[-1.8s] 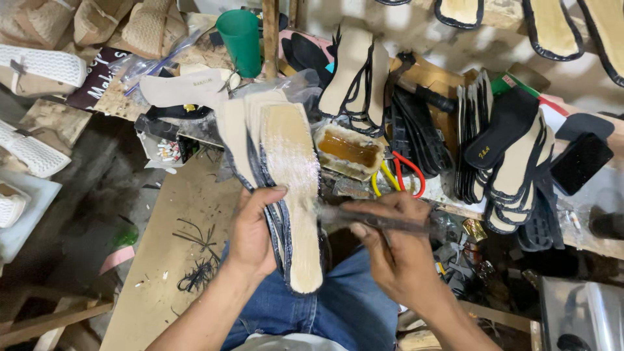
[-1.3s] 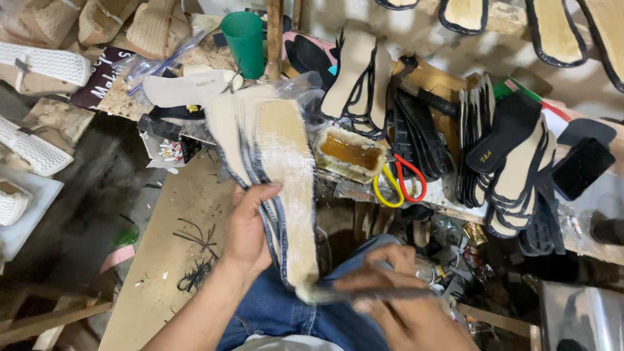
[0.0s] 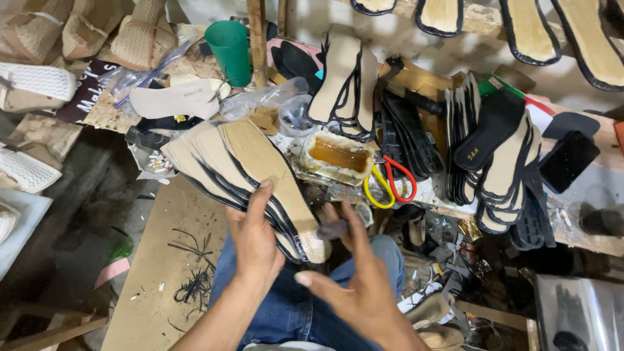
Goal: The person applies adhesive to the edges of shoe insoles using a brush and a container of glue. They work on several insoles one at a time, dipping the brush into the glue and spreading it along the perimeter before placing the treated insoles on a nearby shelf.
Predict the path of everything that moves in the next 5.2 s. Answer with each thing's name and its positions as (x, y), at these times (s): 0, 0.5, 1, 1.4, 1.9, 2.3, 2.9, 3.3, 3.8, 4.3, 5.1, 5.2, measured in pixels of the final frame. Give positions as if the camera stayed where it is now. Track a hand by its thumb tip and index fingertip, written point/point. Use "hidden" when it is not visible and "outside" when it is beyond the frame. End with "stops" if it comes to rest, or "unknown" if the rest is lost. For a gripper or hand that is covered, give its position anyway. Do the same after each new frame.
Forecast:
glue brush with dark handle: (336, 228) (387, 212) (389, 191) (391, 174) (393, 156) (347, 153) (405, 177) (354, 227) (401, 193) (340, 263) (378, 185) (363, 189)
stack of beige black-edged insoles: (232, 190) (256, 189) (225, 225) (238, 215) (282, 219) (268, 237) (276, 221) (280, 223) (299, 226) (279, 218) (290, 221) (288, 220)
beige insole with black edge: (273, 187) (314, 164) hidden hidden hidden hidden hidden hidden hidden hidden hidden hidden
beige insole with black edge: hidden (267, 193) (229, 226) (242, 218) (284, 221) (272, 239) (285, 223) (299, 227) (316, 231) (301, 224) (310, 233) (308, 234)
left hand: (266, 187)/(258, 170) (254, 182)/(268, 165) (225, 210)/(249, 206) (246, 210)/(270, 213) (294, 236)/(305, 240) (264, 223)/(286, 218) (283, 223)/(292, 204) (297, 238)/(302, 215) (316, 250)/(319, 231) (283, 219)/(300, 211) (290, 226)/(304, 217) (289, 225)/(304, 216)
right hand: (314, 273)/(351, 206) (365, 259)/(395, 198) outside unknown

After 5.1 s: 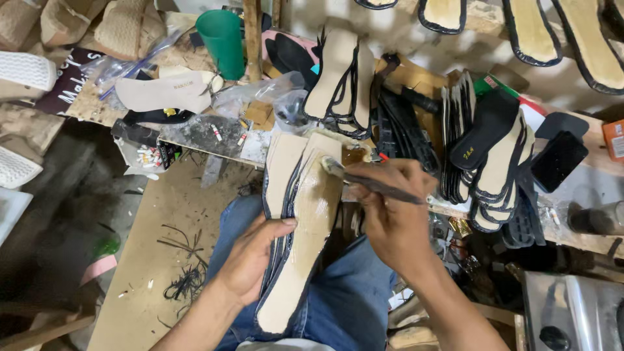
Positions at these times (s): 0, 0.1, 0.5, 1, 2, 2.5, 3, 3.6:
glue brush with dark handle: (375, 184) (360, 188) (339, 243) (347, 292) (344, 305) (422, 164) (358, 219) (372, 266)
stack of beige black-edged insoles: (285, 219) (282, 219) (269, 217) (206, 192) (243, 190) (279, 219) (280, 218) (224, 182)
beige insole with black edge: (305, 232) (302, 232) (292, 221) (245, 189) (275, 200) (303, 243) (306, 237) (264, 183)
left hand: (285, 224)/(299, 215) (283, 224)/(299, 215) (275, 210)/(295, 205) (226, 185)/(237, 171) (256, 194)/(274, 179) (287, 239)/(302, 218) (288, 226)/(304, 212) (244, 176)/(255, 167)
right hand: (359, 192)/(353, 176) (348, 194)/(344, 178) (320, 257)/(313, 243) (330, 307)/(319, 293) (323, 314)/(319, 293) (390, 169)/(389, 166) (338, 219)/(334, 200) (345, 278)/(347, 238)

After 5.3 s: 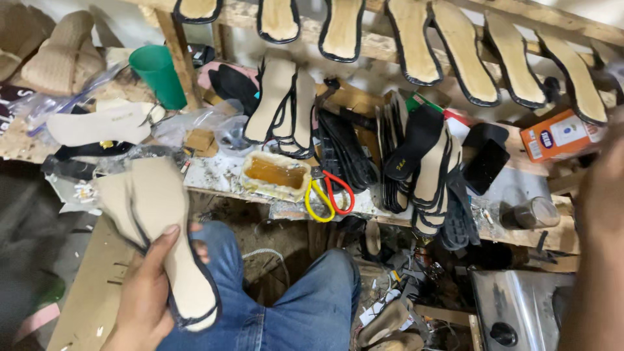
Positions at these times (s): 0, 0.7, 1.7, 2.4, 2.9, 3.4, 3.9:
glue brush with dark handle: hidden (294, 158) (327, 209) (307, 244) (297, 230) (268, 314) (281, 234)
stack of beige black-edged insoles: (164, 239) (214, 270) (237, 269) (225, 265) (226, 266) (218, 259) (218, 266)
beige insole with black edge: (174, 239) (221, 272) (248, 272) (240, 272) (241, 272) (235, 262) (235, 271)
left hand: (171, 232)/(194, 230) (207, 263)/(231, 246) (238, 283)/(254, 242) (219, 266)/(238, 242) (222, 261)/(246, 241) (214, 241)/(240, 234) (211, 248)/(245, 237)

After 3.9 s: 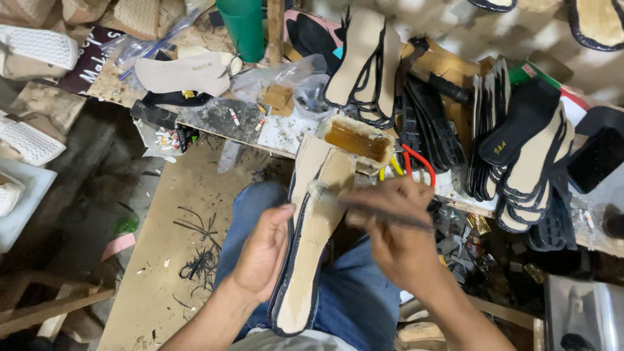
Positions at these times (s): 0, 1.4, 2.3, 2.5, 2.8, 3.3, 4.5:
glue brush with dark handle: (372, 208) (376, 268) (355, 250) (350, 265) (409, 223) (360, 251) (386, 226)
stack of beige black-edged insoles: (297, 229) (218, 172) (221, 175) (219, 173) (219, 174) (236, 183) (311, 178)
beige insole with black edge: (314, 237) (251, 164) (250, 157) (245, 155) (243, 144) (256, 156) (342, 164)
left hand: (294, 210)/(324, 204) (222, 166)/(238, 138) (228, 162)/(247, 136) (222, 157)/(239, 125) (223, 156)/(255, 125) (230, 161)/(258, 135) (323, 177)/(316, 143)
right hand: (359, 214)/(349, 198) (350, 268)/(341, 248) (342, 248)/(337, 232) (342, 258)/(337, 242) (380, 226)/(377, 213) (362, 249)/(356, 232) (372, 255)/(422, 185)

